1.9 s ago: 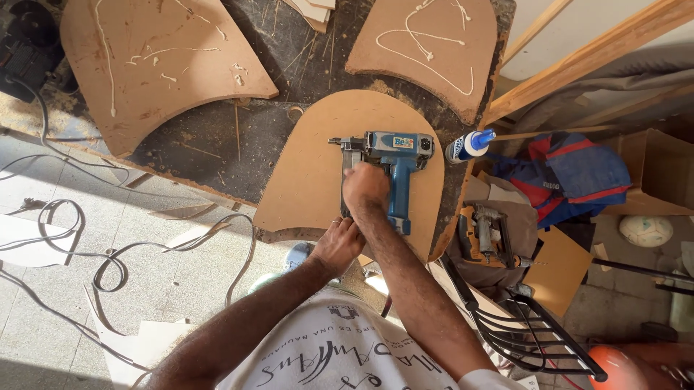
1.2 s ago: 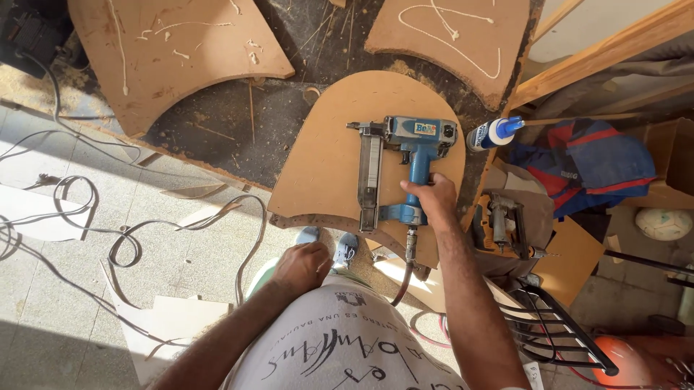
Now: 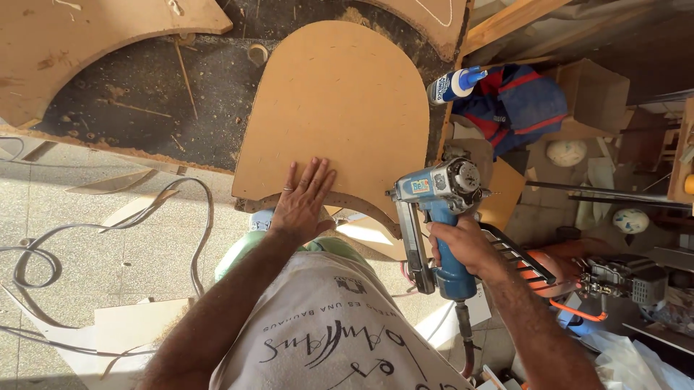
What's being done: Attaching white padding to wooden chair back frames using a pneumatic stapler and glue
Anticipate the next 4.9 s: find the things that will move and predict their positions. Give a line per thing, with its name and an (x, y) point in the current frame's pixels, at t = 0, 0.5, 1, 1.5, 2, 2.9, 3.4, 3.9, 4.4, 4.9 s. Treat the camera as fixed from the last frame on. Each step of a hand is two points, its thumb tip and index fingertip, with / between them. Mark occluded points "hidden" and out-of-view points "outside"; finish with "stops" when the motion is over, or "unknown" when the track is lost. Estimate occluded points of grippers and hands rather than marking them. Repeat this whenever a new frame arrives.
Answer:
blue pneumatic stapler: (438, 217) (436, 209) (448, 198) (439, 194) (438, 194) (457, 209) (449, 170) (437, 95) (419, 78) (365, 77)
left hand: (335, 225)/(335, 170) (331, 227)/(336, 170) (328, 226)/(335, 172) (328, 224)/(336, 173) (329, 223)/(337, 172) (326, 223)/(336, 172) (284, 169)/(248, 135) (271, 160)/(253, 153) stops
right hand: (425, 225)/(434, 245) (421, 221)/(432, 241) (433, 204)/(441, 224) (426, 206)/(436, 223) (427, 206)/(436, 223) (441, 217)/(446, 230) (432, 172)/(434, 191) (420, 100)/(422, 111) (402, 90)/(405, 100) (353, 98)/(355, 104)

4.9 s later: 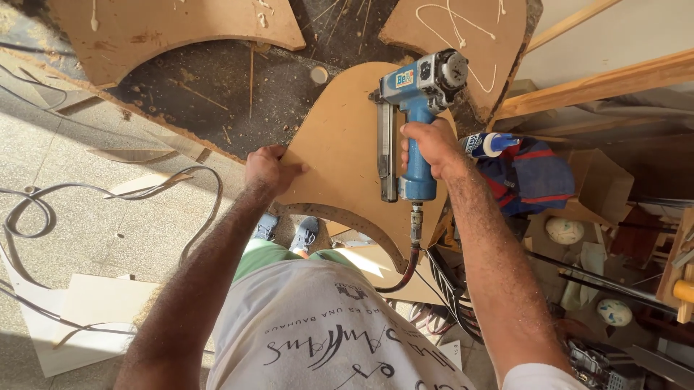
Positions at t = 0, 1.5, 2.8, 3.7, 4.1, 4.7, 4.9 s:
blue pneumatic stapler: (418, 117) (361, 230) (442, 262) (453, 163) (452, 140) (444, 134) (441, 131)
left hand: (304, 169)/(293, 159) (249, 180)/(243, 173) (276, 176)/(275, 173) stops
right hand: (401, 133)/(401, 138) (348, 243)/(358, 258) (424, 266)/(424, 288) (438, 176)/(446, 186) (437, 151)/(443, 157) (432, 145)/(438, 149) (431, 143)/(436, 147)

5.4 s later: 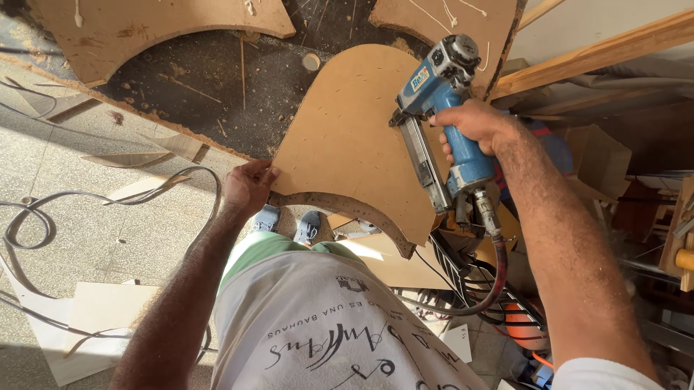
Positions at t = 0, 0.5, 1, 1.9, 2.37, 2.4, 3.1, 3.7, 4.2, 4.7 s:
blue pneumatic stapler: (446, 114) (484, 198) (482, 212) (479, 230) (429, 176) (420, 170) (343, 144) (369, 187) (463, 278) (467, 292)
tan arched chair back panel: (360, 134) (360, 134) (360, 134) (360, 134) (360, 134) (360, 134) (360, 134) (360, 134) (372, 137) (352, 147)
left hand: (277, 170)/(273, 165) (280, 170)/(273, 167) (277, 166)/(271, 167) (277, 167)/(272, 168) (280, 169)/(274, 169) (280, 169)/(275, 169) (282, 169)/(281, 172) (286, 167)/(284, 162) (290, 159)/(287, 166) (286, 174)/(280, 171)
right hand: (431, 123)/(436, 130) (474, 205)/(477, 214) (471, 223)/(475, 228) (467, 233)/(467, 241) (411, 185)/(422, 202) (403, 180)/(414, 197) (339, 168)/(355, 174) (357, 198)/(366, 215) (446, 279)/(441, 310) (448, 288)/(439, 314)

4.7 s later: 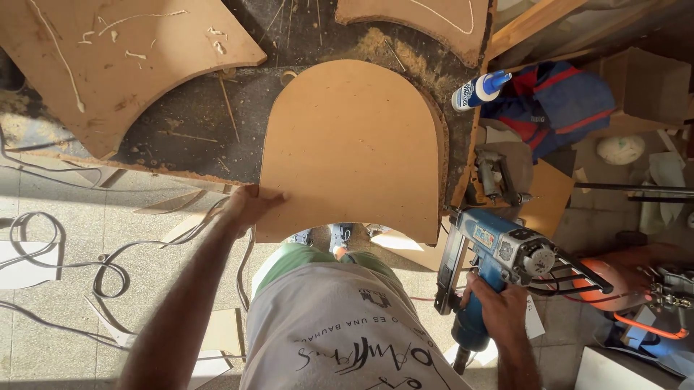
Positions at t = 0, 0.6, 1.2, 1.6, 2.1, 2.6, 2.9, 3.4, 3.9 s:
blue pneumatic stapler: (490, 276) (490, 301) (491, 279) (390, 182) (321, 130) (311, 124) (314, 124) (310, 140) (290, 157)
tan arched chair back panel: (350, 152) (364, 157) (342, 187) (347, 195) (354, 199) (356, 197) (355, 197) (347, 199) (343, 200)
left hand: (288, 196)/(284, 194) (316, 222)/(323, 204) (330, 281)/(329, 260) (329, 255)/(329, 252) (288, 215)/(272, 202) (289, 170)/(287, 164) (289, 172)/(285, 166) (279, 196)/(277, 188) (280, 195)/(276, 188)
right hand: (470, 275)/(465, 303) (469, 301)/(460, 324) (479, 280)/(477, 306) (375, 182)/(392, 203) (315, 141)/(335, 152) (310, 140)/(325, 150) (315, 141)/(330, 150) (310, 156)/(327, 171) (292, 171)/(306, 182)

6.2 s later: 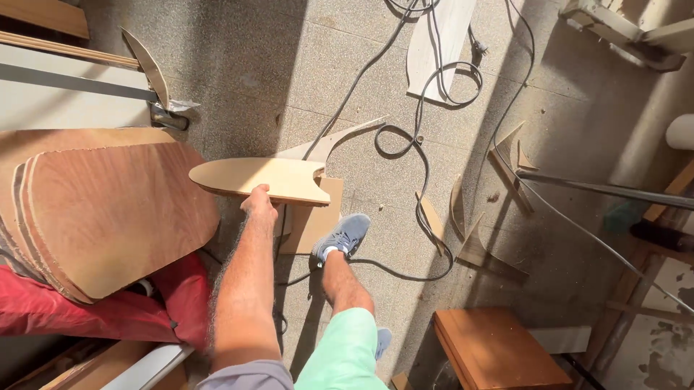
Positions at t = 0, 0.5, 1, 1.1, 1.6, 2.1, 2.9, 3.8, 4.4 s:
tan arched chair back panel: (260, 179) (271, 72) stops
left hand: (268, 184)/(252, 201) (244, 129)/(249, 137) (330, 285)/(321, 280) (338, 291)/(327, 283) outside outside outside outside outside

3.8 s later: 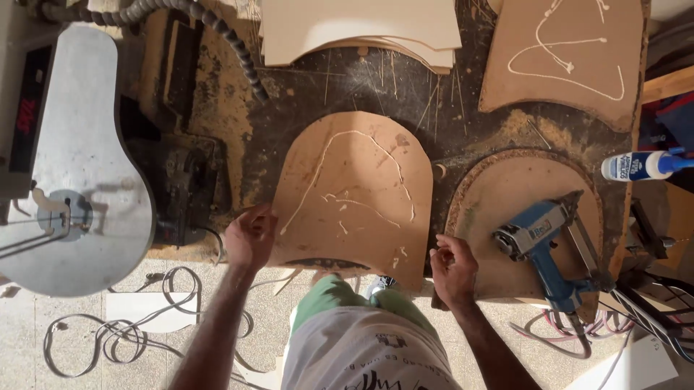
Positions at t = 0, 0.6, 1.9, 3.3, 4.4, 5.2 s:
white padding sheet with curved cutout: (358, 19) (361, 18) (357, 200) (356, 201) (359, 202) (363, 202)
left hand: (271, 213)/(268, 203) (287, 66)/(290, 70) (269, 269)/(266, 251) (273, 272)/(266, 256) (366, 266)/(372, 227) (370, 265)/(378, 228)
right hand: (434, 250)/(438, 236) (418, 253)/(418, 244) (410, 298)/(421, 277) (413, 298)/(420, 286) stops

